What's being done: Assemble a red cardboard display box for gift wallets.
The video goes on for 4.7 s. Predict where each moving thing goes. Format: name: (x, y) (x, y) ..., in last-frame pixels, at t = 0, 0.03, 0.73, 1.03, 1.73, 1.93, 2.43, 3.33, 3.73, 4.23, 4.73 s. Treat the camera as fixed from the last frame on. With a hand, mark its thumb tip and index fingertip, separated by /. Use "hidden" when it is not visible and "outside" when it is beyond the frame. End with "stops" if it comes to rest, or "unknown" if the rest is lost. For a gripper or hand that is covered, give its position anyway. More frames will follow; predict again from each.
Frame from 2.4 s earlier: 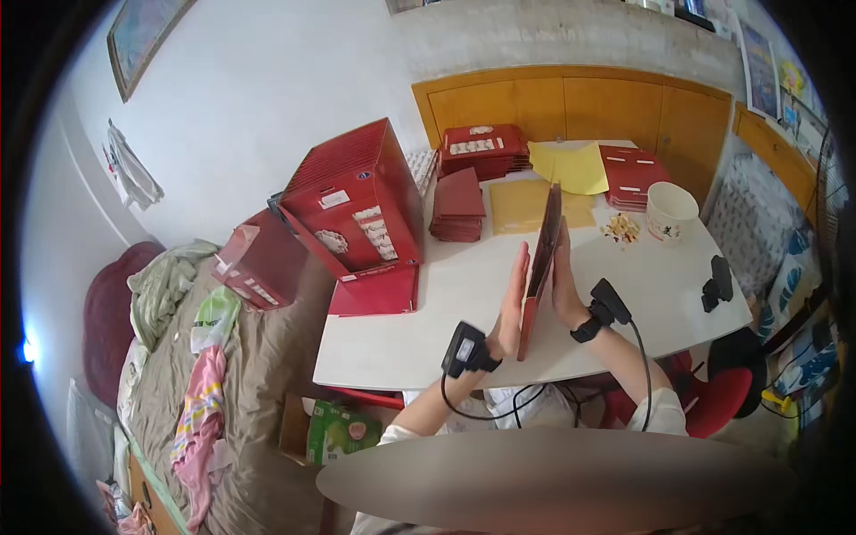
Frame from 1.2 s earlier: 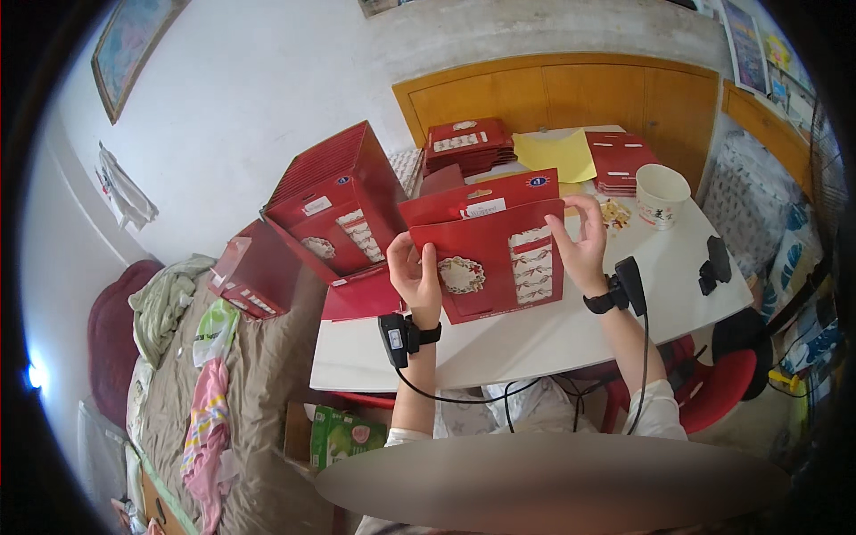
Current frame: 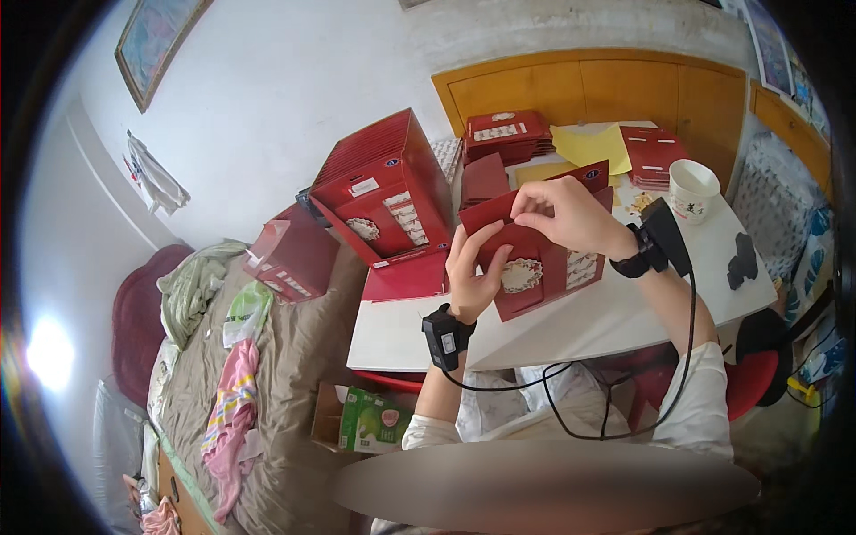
left hand: (507, 247)/(499, 224) (507, 248)/(499, 224) (507, 245)/(500, 225) (506, 246)/(500, 227) (508, 250)/(502, 234) (505, 252)/(502, 238) (490, 248)/(491, 241) (468, 255)/(461, 256) (483, 260)/(477, 254) (483, 251)/(481, 256) (501, 261)/(492, 249)
right hand: (520, 218)/(522, 213) (520, 218)/(521, 213) (559, 206)/(562, 203) (558, 205)/(563, 204) (549, 234)/(544, 221) (557, 227)/(555, 219) (584, 214)/(582, 206) (608, 214)/(612, 202) (598, 227)/(601, 218) (596, 219)/(603, 220) (595, 236)/(591, 220)

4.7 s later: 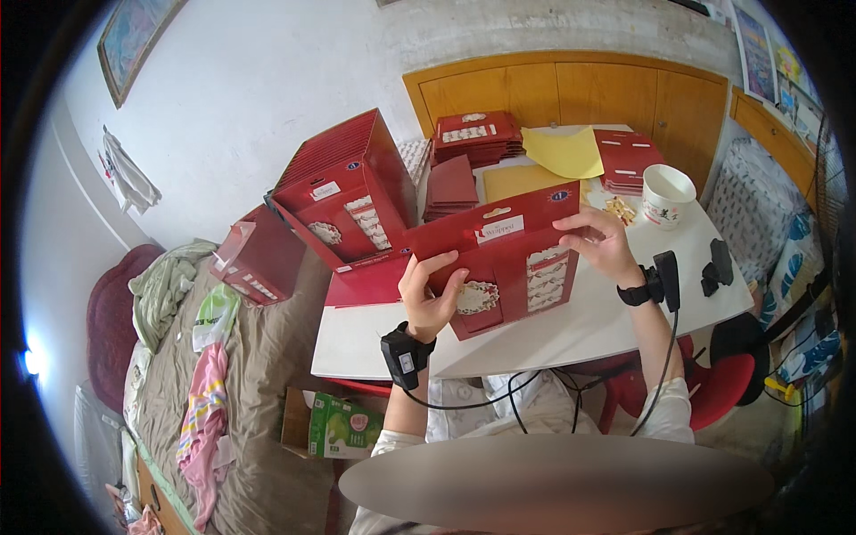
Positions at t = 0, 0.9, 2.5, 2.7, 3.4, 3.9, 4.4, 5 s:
left hand: (462, 269)/(452, 257) (466, 268)/(465, 251) (479, 291)/(469, 271) (478, 289)/(464, 265) (469, 280)/(463, 263) (457, 273)/(458, 264) stops
right hand: (561, 243)/(558, 227) (547, 229)/(556, 228) (558, 254)/(562, 244) (562, 258)/(559, 239) (564, 247)/(554, 234) (565, 240)/(558, 228) (565, 239)/(559, 231) (549, 243)/(545, 236)

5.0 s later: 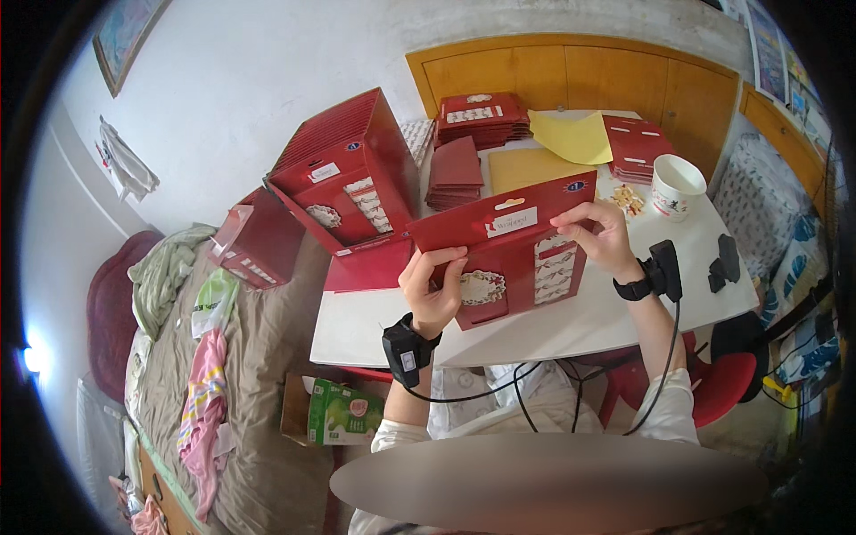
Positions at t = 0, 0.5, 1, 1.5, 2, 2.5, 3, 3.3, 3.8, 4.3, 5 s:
red money wallet pack: (510, 250) (507, 251) (477, 242) (425, 80) (283, 96) (308, 106) (315, 98) (313, 98) (315, 96) (317, 93) (331, 115)
left hand: (459, 255)/(458, 250) (475, 256)/(469, 242) (453, 250)/(440, 241) (410, 218)/(378, 214) (419, 200)/(386, 207) (411, 205)/(391, 210) (413, 205)/(393, 212) (415, 209)/(397, 221) stops
right hand: (558, 230)/(555, 223) (545, 235)/(545, 226) (516, 202)/(491, 169) (452, 33)/outside (286, 27)/(309, 13) (287, 58)/(294, 41) (297, 52)/(295, 35) (294, 52)/(290, 36) (299, 47)/(297, 32) (297, 48)/(290, 34) (298, 60)/(293, 47)

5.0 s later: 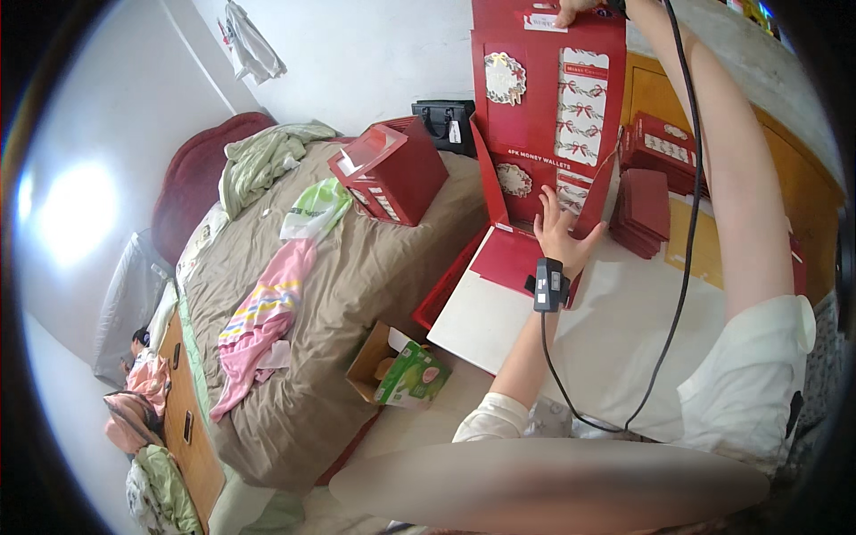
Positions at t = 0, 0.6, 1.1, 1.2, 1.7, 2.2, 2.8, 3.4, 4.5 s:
red money wallet pack: (546, 82) (544, 108) (539, 148) (539, 159) (537, 182) stops
left hand: (601, 225)/(573, 228) (601, 220)/(578, 221) (574, 215)/(537, 205) (575, 214)/(532, 208) (580, 214)/(539, 216) (595, 214)/(545, 193) (569, 248)/(541, 225) (542, 244)/(541, 228) (538, 247)/(536, 233)
right hand: (536, 5)/outside (546, 50)/(542, 32) (548, 106)/(535, 76) (548, 119)/(532, 88) (558, 145)/(529, 107) (585, 157)/(551, 114) (566, 248)/(563, 239) (539, 240)/(545, 238) (666, 187)/(663, 179)

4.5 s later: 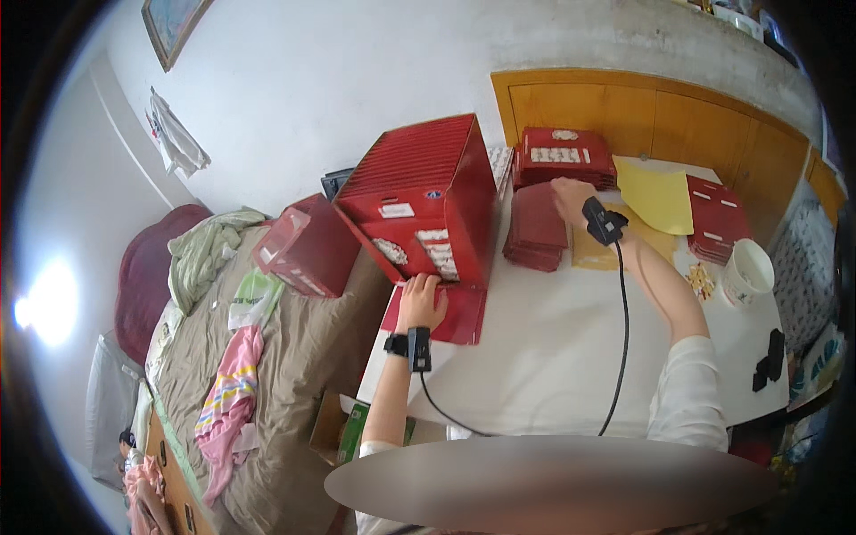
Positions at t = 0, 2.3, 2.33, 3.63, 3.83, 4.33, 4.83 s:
red money wallet pack: (564, 147) (601, 292) (599, 293) (602, 302) (588, 300) (590, 296) (597, 304)
left hand: (441, 293)/(437, 281) (587, 321)/(602, 273) (586, 313)/(600, 267) (590, 308)/(602, 256) (589, 313)/(599, 263) (573, 294)/(578, 264) (586, 308)/(580, 267)
right hand: (559, 196)/(555, 189) (615, 301)/(617, 263) (614, 303)/(616, 263) (630, 270)/(628, 265) (612, 262)/(621, 262) (615, 271)/(620, 272) (622, 297)/(634, 296)

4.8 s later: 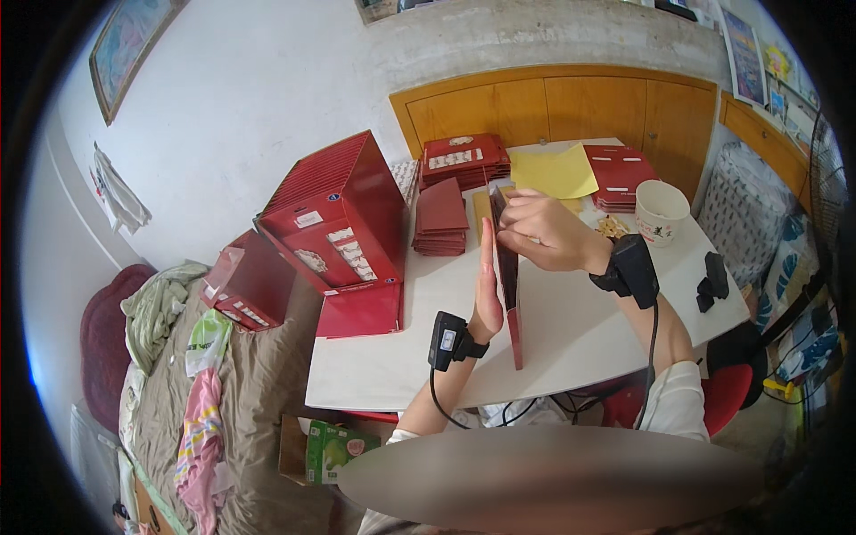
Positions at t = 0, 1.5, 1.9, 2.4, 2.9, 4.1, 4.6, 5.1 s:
red money wallet pack: (508, 272) (518, 271) (509, 272) (499, 272) (497, 274) (481, 275) stops
left hand: (492, 272)/(482, 241) (511, 252)/(497, 221) (509, 258)/(491, 228) (466, 272)/(478, 243) (482, 290)/(493, 249) (416, 273)/(396, 263) (419, 275)/(397, 263) (422, 274)/(404, 262)
right hand: (503, 238)/(519, 238) (520, 246)/(517, 216) (513, 260)/(511, 229) (523, 265)/(521, 229) (508, 273)/(515, 232) (547, 239)/(554, 222) (553, 240)/(557, 225) (545, 239)/(551, 225)

